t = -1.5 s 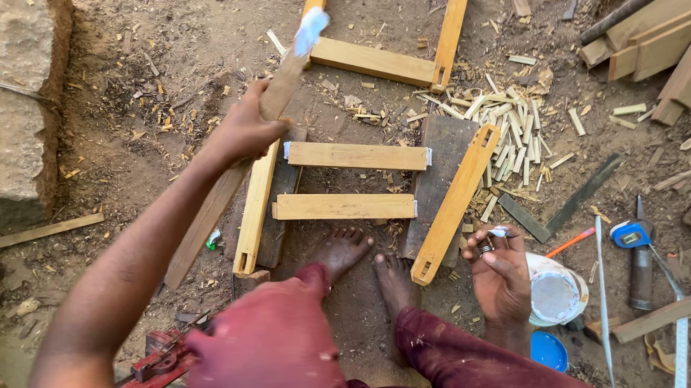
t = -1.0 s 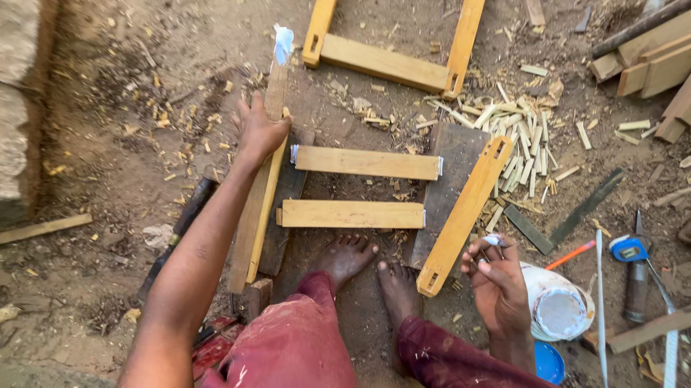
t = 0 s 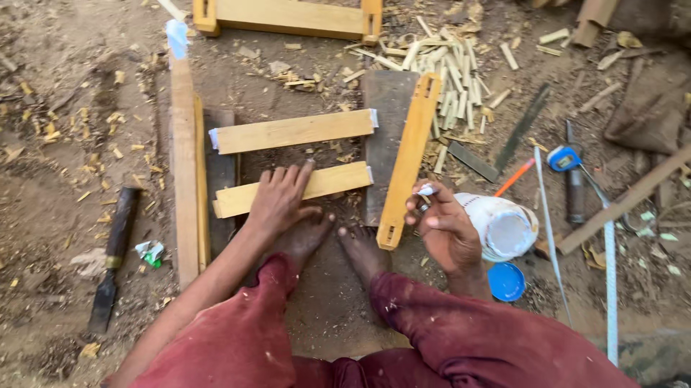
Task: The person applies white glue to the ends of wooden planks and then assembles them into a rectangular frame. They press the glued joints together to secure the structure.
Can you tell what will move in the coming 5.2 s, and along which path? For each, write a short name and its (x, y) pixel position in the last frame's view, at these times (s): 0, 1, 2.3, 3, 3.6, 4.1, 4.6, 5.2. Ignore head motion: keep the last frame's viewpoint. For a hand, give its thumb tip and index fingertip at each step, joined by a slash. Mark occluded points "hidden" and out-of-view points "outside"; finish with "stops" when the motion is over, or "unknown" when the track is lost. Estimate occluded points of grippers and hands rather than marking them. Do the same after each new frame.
short wooden plank with tenon ends: (294, 189) (374, 171) (351, 261) (353, 266) (361, 258) (319, 204) (305, 171) (319, 180)
left hand: (316, 211)/(310, 159) (350, 203)/(376, 103) (365, 249)/(408, 150) (357, 267)/(417, 164) (352, 267)/(412, 156) (345, 181)/(351, 47) (327, 153)/(317, 17) (334, 169)/(319, 30)
right hand: (435, 224)/(425, 189) outside (501, 387)/outside outside outside outside/(687, 317) outside/(578, 357) outside/(669, 241)

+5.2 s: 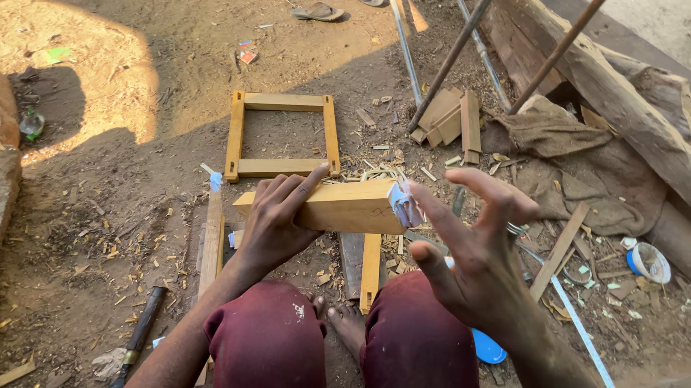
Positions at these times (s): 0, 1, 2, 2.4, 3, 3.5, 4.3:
short wooden plank with tenon ends: (324, 206) (336, 219) (353, 245) (360, 249) (282, 234) (190, 309) (187, 306)
left hand: (332, 228)/(323, 164) (347, 248)/(339, 178) (358, 285)/(361, 231) (370, 284)/(362, 216) (298, 240)/(291, 228) (188, 299)/(195, 289) (184, 296)/(195, 290)
right hand: (415, 250)/(419, 192) (411, 273)/(403, 216) (420, 247)/(412, 198) (449, 241)/(412, 205) (426, 253)/(414, 236) (280, 221)/(269, 199) (254, 237)/(245, 230)

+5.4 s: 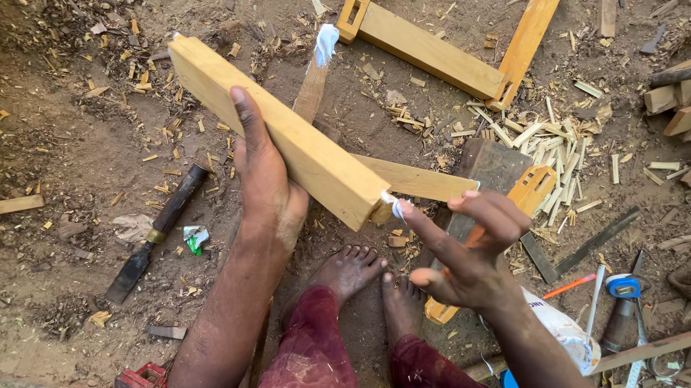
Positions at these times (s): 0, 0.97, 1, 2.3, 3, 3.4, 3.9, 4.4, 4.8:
short wooden plank with tenon ends: (275, 131) (282, 130) (280, 130) (283, 119) (295, 131) (301, 135) (325, 153) (329, 158) (319, 147)
left hand: (233, 98)/(273, 110) (260, 93)/(249, 107) (258, 94)/(249, 109) (261, 84)/(247, 100) (262, 98)/(272, 101) (260, 96)/(287, 93) (278, 105)/(321, 113) (280, 108)/(327, 114) (279, 109)/(304, 113)
right hand: (411, 281)/(407, 212) (376, 279)/(390, 221) (374, 278)/(388, 222) (378, 266)/(420, 189) (430, 268)/(455, 197) (424, 281)/(429, 217) (403, 252)/(423, 219) (410, 277)/(422, 249) (436, 330)/(410, 250)

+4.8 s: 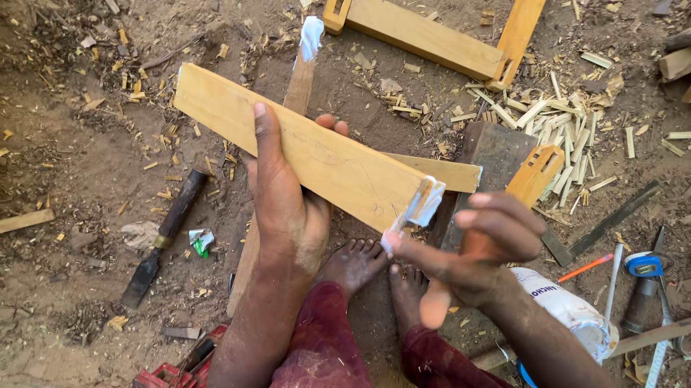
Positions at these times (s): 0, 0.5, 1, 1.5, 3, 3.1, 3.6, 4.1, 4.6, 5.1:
short wooden plank with tenon ends: (302, 148) (272, 153) (214, 180) (228, 176) (220, 161) (215, 160) (246, 166) (252, 169) (246, 161) (259, 167)
left hand: (256, 113)/(286, 113) (217, 124)/(263, 122) (180, 162)/(191, 157) (206, 160)/(205, 163) (151, 130)/(204, 126) (137, 132)/(201, 122) (175, 127)/(233, 123) (189, 124)/(243, 122) (178, 122)/(235, 109) (195, 123)/(247, 115)
right hand: (425, 325)/(397, 246) (390, 271)/(381, 233) (367, 66)/(326, 19) (343, 91)/(336, 51) (405, 289)/(351, 219) (446, 253)/(367, 211) (359, 333)/(322, 248) (374, 344)/(327, 260) (420, 331)/(352, 264) (401, 338)/(344, 277)

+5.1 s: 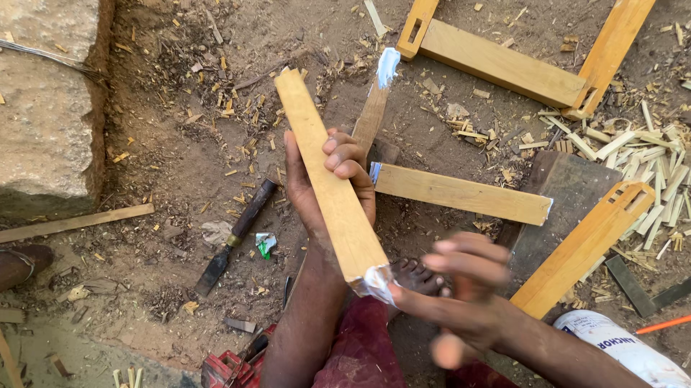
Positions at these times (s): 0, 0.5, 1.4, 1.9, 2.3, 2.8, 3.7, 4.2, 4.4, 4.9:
short wooden plank with tenon ends: (329, 181) (332, 175) (300, 165) (309, 171) (311, 181) (312, 178) (306, 168) (318, 181) (314, 182) (326, 181)
left hand: (280, 138)/(326, 134) (279, 139)/(331, 142) (257, 142)/(310, 142) (262, 142)/(311, 145) (260, 150)/(309, 150) (259, 149)/(307, 146) (273, 148)/(314, 145) (269, 148)/(310, 144) (265, 148)/(307, 144) (276, 148)/(316, 146)
right hand: (452, 369)/(398, 296) outside/(413, 293) (419, 290)/(427, 215) (459, 289)/(451, 215) (505, 298)/(459, 225) (413, 342)/(398, 272) (456, 287)/(416, 236) (416, 300)/(425, 227) (397, 320)/(374, 266) (396, 291)/(398, 243)

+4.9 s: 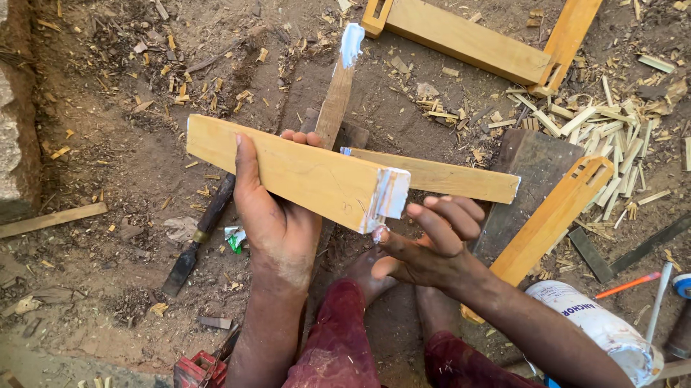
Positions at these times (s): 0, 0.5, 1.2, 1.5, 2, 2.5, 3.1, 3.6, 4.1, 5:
long wooden glue applicator stick: (325, 138) (325, 138) (325, 138) (325, 138) (325, 138) (325, 138) (325, 138) (325, 138) (325, 138) (312, 167)
short wooden plank with tenon ends: (294, 174) (294, 168) (306, 176) (306, 180) (301, 178) (307, 193) (324, 182) (338, 172) (456, 222) (531, 241)
left hand: (235, 141)/(280, 136) (238, 139)/(283, 134) (252, 137)/(296, 139) (254, 146)/(298, 145) (246, 145)/(290, 144) (292, 116)/(338, 119) (383, 16)/(432, 34) (334, 158)/(355, 153) (470, 256)/(450, 203) (306, 199)/(280, 175)
right hand: (374, 283)/(372, 234) (385, 307)/(377, 243) (398, 285)/(401, 232) (368, 320)/(362, 270) (410, 306)/(404, 242) (453, 270)/(468, 212) (559, 273)/(618, 216) (451, 292)/(476, 250) (444, 271)/(507, 195) (514, 274)/(590, 204)

